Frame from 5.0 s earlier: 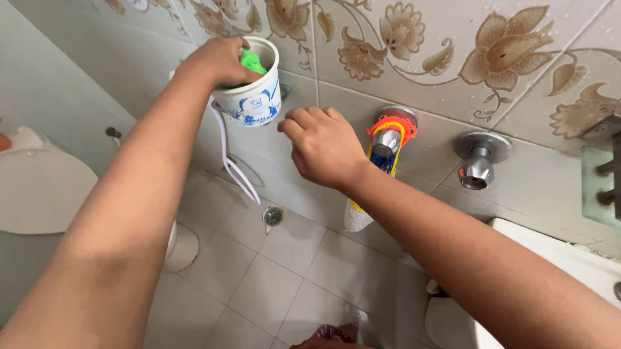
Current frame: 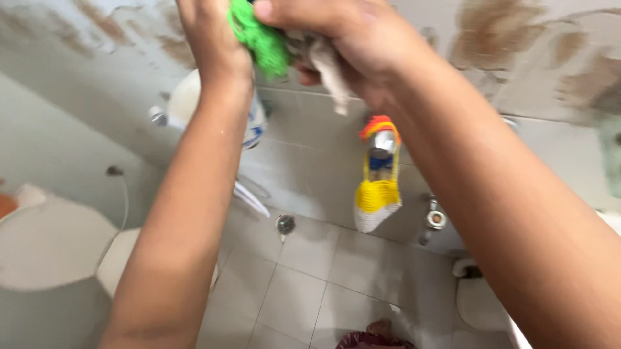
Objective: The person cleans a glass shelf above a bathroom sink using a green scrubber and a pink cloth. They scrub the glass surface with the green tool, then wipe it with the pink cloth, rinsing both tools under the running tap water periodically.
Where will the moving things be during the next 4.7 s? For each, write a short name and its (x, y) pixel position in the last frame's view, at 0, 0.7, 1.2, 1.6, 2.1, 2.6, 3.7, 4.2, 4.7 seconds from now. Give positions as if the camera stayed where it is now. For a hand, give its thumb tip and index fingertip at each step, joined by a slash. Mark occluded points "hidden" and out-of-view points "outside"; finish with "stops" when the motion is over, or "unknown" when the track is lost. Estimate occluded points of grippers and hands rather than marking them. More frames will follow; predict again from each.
green scrubber bundled with steel wool and pink cloth: (286, 47) outside outside outside outside outside outside outside outside
left hand: outside outside outside outside outside outside/(612, 118) outside/(606, 114) stops
right hand: (278, 14)/(282, 29) outside outside outside outside outside outside outside outside

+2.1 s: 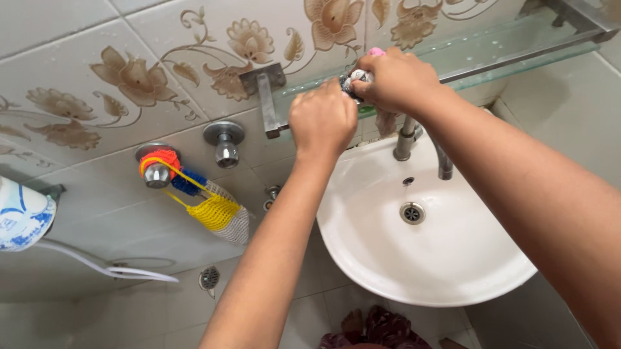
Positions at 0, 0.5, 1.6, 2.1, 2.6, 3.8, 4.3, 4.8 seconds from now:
green scrubber bundled with steel wool and pink cloth: (366, 80) (489, 52) (429, 61) (459, 47) (345, 76) (343, 71) (349, 86) (372, 79)
left hand: (345, 94)/(336, 88) (338, 93)/(329, 106) (337, 95)/(326, 104) (335, 94)/(325, 105) (338, 94)/(328, 106) (333, 72)/(318, 66) (347, 106)/(343, 102) (352, 106)/(342, 113)
right hand: (356, 88)/(361, 73) (481, 47)/(496, 43) (418, 63)/(440, 53) (449, 60)/(474, 34) (335, 76)/(345, 64) (335, 71)/(351, 79) (339, 99)/(352, 74) (364, 89)/(377, 70)

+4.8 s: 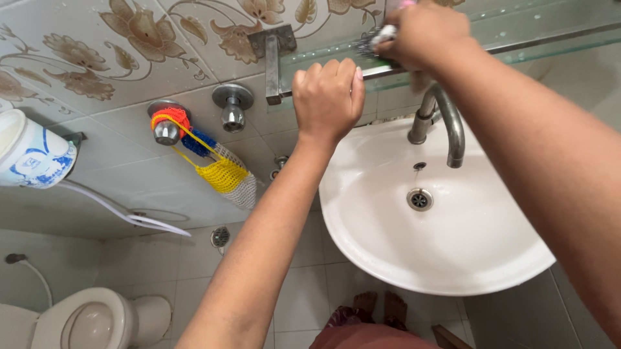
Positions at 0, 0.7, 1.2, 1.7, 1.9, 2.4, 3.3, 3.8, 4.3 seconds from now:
green scrubber bundled with steel wool and pink cloth: (385, 42) (340, 41) (279, 63) (274, 69) (272, 58) (271, 59) (260, 62) (258, 62) (261, 57)
left hand: (359, 72)/(349, 80) (361, 76)/(350, 81) (363, 84)/(349, 89) (360, 91)/(352, 97) (360, 93)/(355, 86) (366, 91)/(355, 70) (364, 90)/(342, 62) (363, 91)/(340, 60) (365, 91)/(338, 58)
right hand: (376, 53)/(392, 30) (322, 39)/(345, 25) (277, 78)/(274, 52) (277, 83)/(275, 61) (268, 70)/(272, 50) (268, 54)/(274, 46) (264, 61)/(271, 45) (259, 67)/(268, 43) (257, 66)/(260, 44)

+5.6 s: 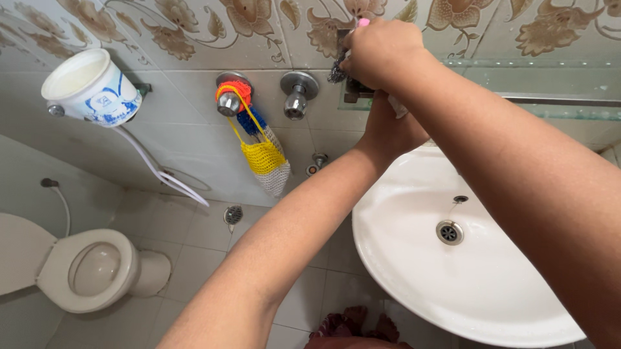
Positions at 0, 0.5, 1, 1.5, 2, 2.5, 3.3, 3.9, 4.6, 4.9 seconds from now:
green scrubber bundled with steel wool and pink cloth: (349, 62) (350, 60) (376, 84) (520, 86) outside outside (596, 75) (499, 61) (411, 76) (394, 82)
left hand: (446, 112)/(431, 80) (447, 107)/(430, 77) (393, 152)/(420, 140) (511, 107)/(521, 64) (595, 90)/(590, 46) (582, 84)/(550, 83) (553, 79)/(518, 105) (520, 100)/(506, 89) (545, 109)/(519, 102) (529, 104)/(516, 95)
right hand: (344, 68)/(352, 49) (346, 66)/(356, 50) (372, 81)/(390, 74) (511, 73)/(530, 75) outside outside (611, 69)/outside (507, 65)/(518, 60) (399, 70)/(400, 66) (396, 80)/(415, 63)

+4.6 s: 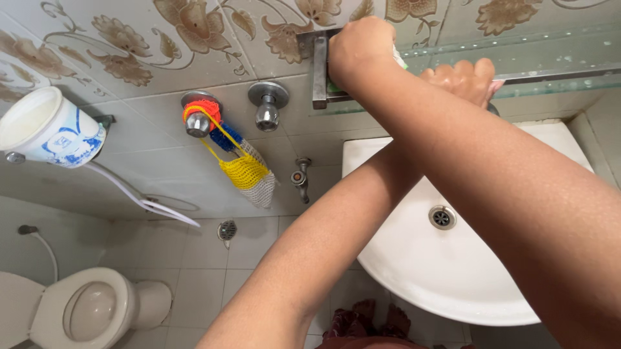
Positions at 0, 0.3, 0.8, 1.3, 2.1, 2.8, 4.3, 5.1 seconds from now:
green scrubber bundled with steel wool and pink cloth: (364, 66) (348, 75) (447, 49) outside (602, 22) (579, 26) (440, 44) (348, 63)
left hand: (499, 87)/(474, 83) (483, 84)/(470, 75) (488, 76)/(461, 90) (493, 62)/(463, 79) (542, 45)/(514, 76) (553, 49)/(524, 82) (472, 108)/(467, 75) (485, 98)/(473, 85)
right hand: (350, 61)/(352, 56) (349, 72)/(367, 51) (435, 54)/(465, 35) (620, 39)/outside (594, 30)/(617, 46) (577, 30)/(605, 16) (444, 56)/(447, 50) (350, 74)/(353, 56)

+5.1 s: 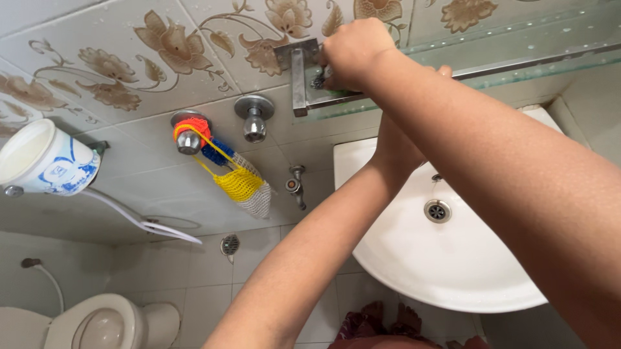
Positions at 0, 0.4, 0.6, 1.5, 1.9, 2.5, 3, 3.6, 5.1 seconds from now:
green scrubber bundled with steel wool and pink cloth: (328, 78) (409, 59) (450, 58) (537, 37) (539, 45) (542, 58) (490, 45) (456, 57) (298, 106)
left hand: (459, 102)/(446, 90) (452, 121)/(434, 75) (446, 118)/(430, 78) (519, 60)/(492, 84) (523, 43)/(501, 70) (523, 41)/(507, 60) (532, 39)/(514, 65) (532, 38)/(514, 66) (539, 31)/(522, 54)
right hand: (331, 88)/(333, 70) (403, 69)/(406, 49) (439, 62)/(449, 51) (534, 38)/(551, 27) unknown

